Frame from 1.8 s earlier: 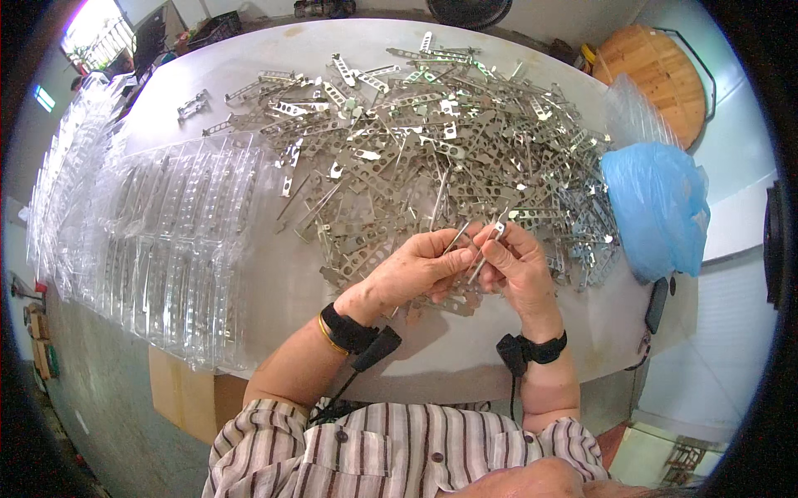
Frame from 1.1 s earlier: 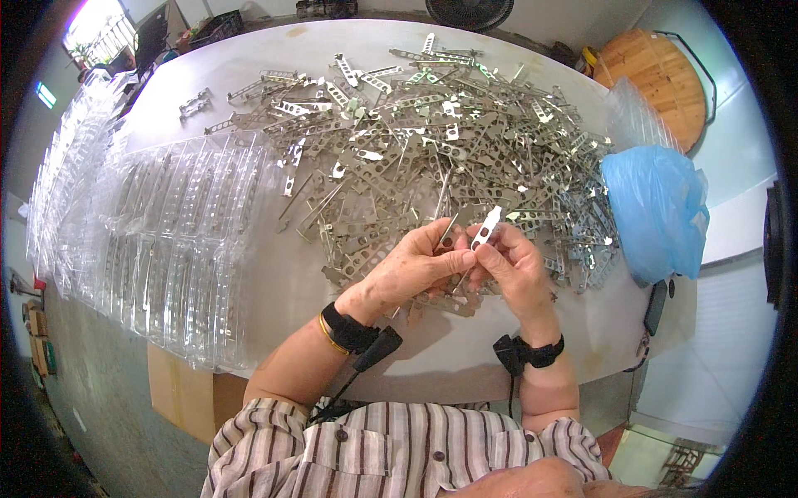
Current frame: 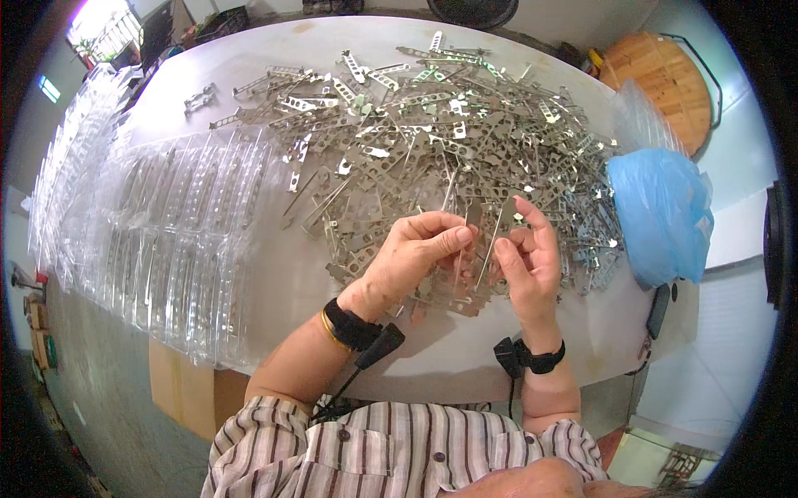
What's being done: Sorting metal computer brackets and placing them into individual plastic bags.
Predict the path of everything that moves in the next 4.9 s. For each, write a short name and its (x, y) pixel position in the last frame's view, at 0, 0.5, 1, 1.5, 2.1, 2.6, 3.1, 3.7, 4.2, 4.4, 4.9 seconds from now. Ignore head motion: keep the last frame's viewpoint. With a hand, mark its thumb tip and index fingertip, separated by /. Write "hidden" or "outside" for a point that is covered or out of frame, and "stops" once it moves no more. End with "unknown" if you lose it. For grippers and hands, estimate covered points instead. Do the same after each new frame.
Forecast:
perforated metal bracket: (491, 247) (486, 259) (484, 261) (484, 261) (484, 262) (485, 262) (484, 261) (490, 257) (481, 261) stops
right hand: (501, 242)/(516, 202) (489, 256)/(501, 212) (487, 257)/(499, 212) (487, 258)/(498, 213) (487, 257)/(498, 213) (490, 254)/(500, 211) (485, 248)/(489, 230) (493, 247)/(498, 250) (482, 255)/(487, 258) (481, 256)/(487, 259) unknown

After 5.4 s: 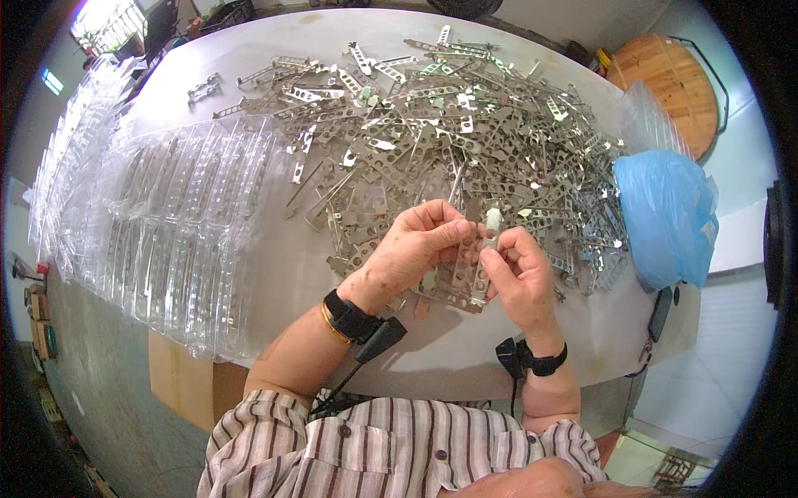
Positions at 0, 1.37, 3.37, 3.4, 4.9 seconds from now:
perforated metal bracket: (465, 258) (465, 262) (489, 234) (489, 234) (461, 232)
perforated metal bracket: (485, 259) (476, 259) (501, 232) (501, 233) hidden
left hand: (465, 220)/(468, 227) (473, 226)/(477, 234) (482, 242)/(482, 236) (478, 242)/(478, 236) (468, 239)/(464, 241)
right hand: (486, 252)/(492, 256) (485, 245)/(483, 257) (523, 237)/(525, 226) (520, 238)/(522, 226) (702, 252)/(715, 255)

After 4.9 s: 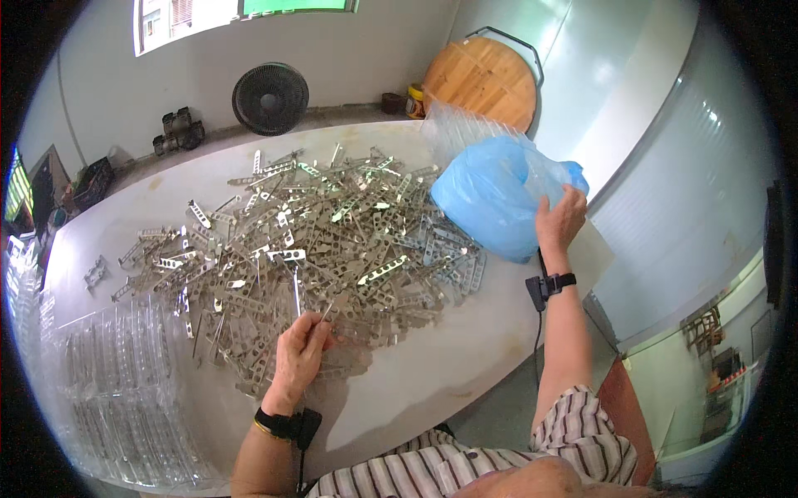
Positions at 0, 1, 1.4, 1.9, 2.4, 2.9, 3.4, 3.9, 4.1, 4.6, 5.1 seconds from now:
small clear plastic bag: hidden hidden hidden hidden (545, 168) (540, 170) (542, 161) (531, 169) (540, 166) (553, 157) (445, 257)
right hand: (549, 197)/(563, 189) (487, 221)/(486, 216) (505, 206)/(502, 201) (536, 181)/(543, 178) (541, 193)/(549, 196) (529, 194)/(534, 205) (532, 181)/(538, 172) (533, 180)/(537, 185) (547, 173)/(549, 177) (576, 156)/(581, 155) (483, 196)/(491, 205)

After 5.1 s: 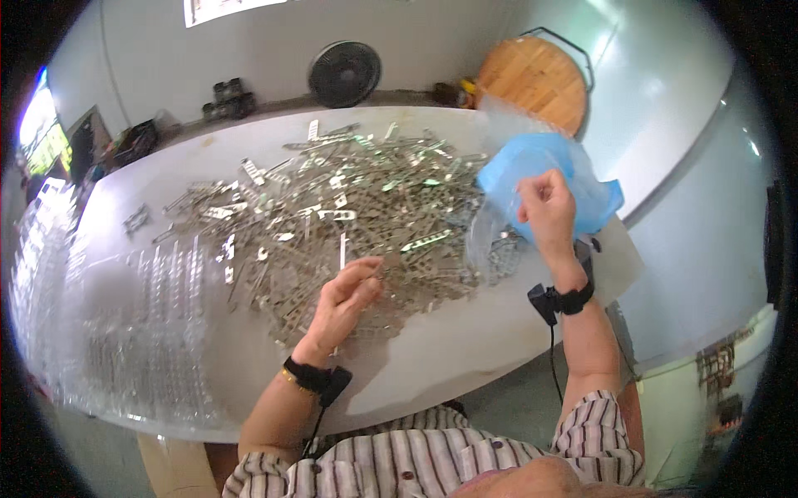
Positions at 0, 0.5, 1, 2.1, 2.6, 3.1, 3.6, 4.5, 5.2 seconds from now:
perforated metal bracket: (368, 278) (377, 275) (374, 269) (363, 272) (354, 265) (356, 263) (354, 262) (360, 274) (376, 282)
small clear plastic bag: (489, 233) (391, 256) (388, 260) (416, 238) (409, 241) (407, 246) (416, 248) (430, 244) (416, 261)
left hand: (374, 281)/(380, 281) (375, 283)/(384, 281) (368, 281)/(375, 286) (357, 271)/(368, 268) (350, 266)/(359, 262) (352, 268)/(359, 258) (351, 266)/(359, 258) (361, 282)/(365, 292) (375, 290)/(375, 304)
right hand: (529, 180)/(535, 190) (402, 223)/(417, 228) (400, 238)/(399, 248) (420, 240)/(412, 249) (430, 236)/(416, 249) (450, 229)/(418, 248) (427, 239)/(421, 246) (435, 233)/(431, 243) (413, 254)/(410, 261)

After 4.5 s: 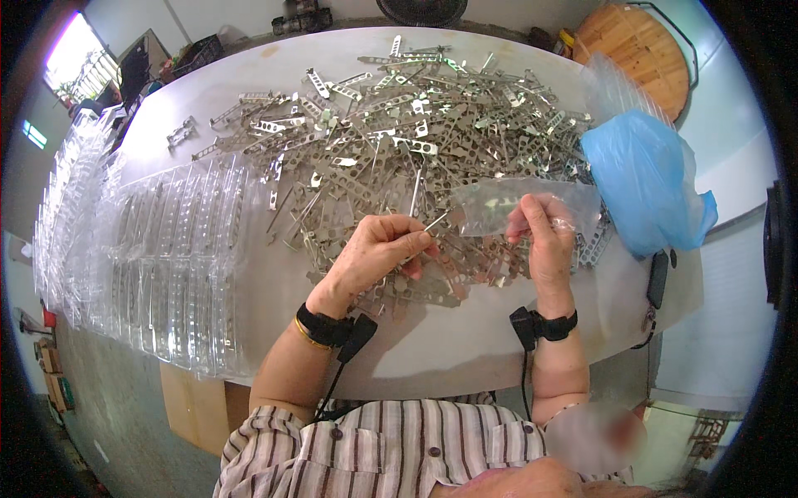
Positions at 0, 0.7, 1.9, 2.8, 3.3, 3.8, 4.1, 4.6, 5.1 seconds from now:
perforated metal bracket: (430, 225) (447, 240) (456, 229) (461, 236) (462, 247) (465, 240) (465, 241) (465, 237) (466, 230)
small clear plastic bag: (521, 208) (500, 225) (488, 212) (478, 230) (477, 243) (472, 241) (466, 244) (467, 242) (470, 236)
left hand: (429, 236)/(431, 249) (444, 251)/(439, 266) (446, 246)/(447, 243) (445, 252)/(449, 248) (450, 253)/(453, 247) (440, 255)/(445, 250) (443, 256)/(444, 253) (437, 231)/(440, 235) (433, 227)/(442, 232)
right hand: (530, 198)/(522, 207) (499, 217)/(492, 222) (480, 237)/(479, 217) (464, 254)/(460, 227) (449, 268)/(443, 229) (472, 250)/(466, 218) (474, 237)/(471, 233) (491, 223)/(488, 229) (506, 216)/(502, 221)

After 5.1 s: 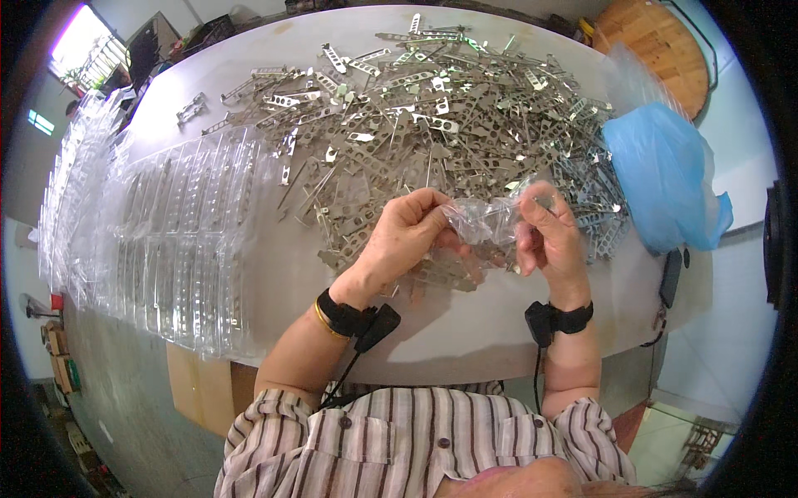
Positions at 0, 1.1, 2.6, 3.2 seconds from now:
left hand: (452, 207)/(461, 213) (458, 222)/(459, 209) (475, 237)/(473, 229) (466, 224)/(461, 210)
right hand: (528, 200)/(524, 204) (532, 192)/(526, 193) (490, 226)/(490, 222) (526, 199)/(519, 204)

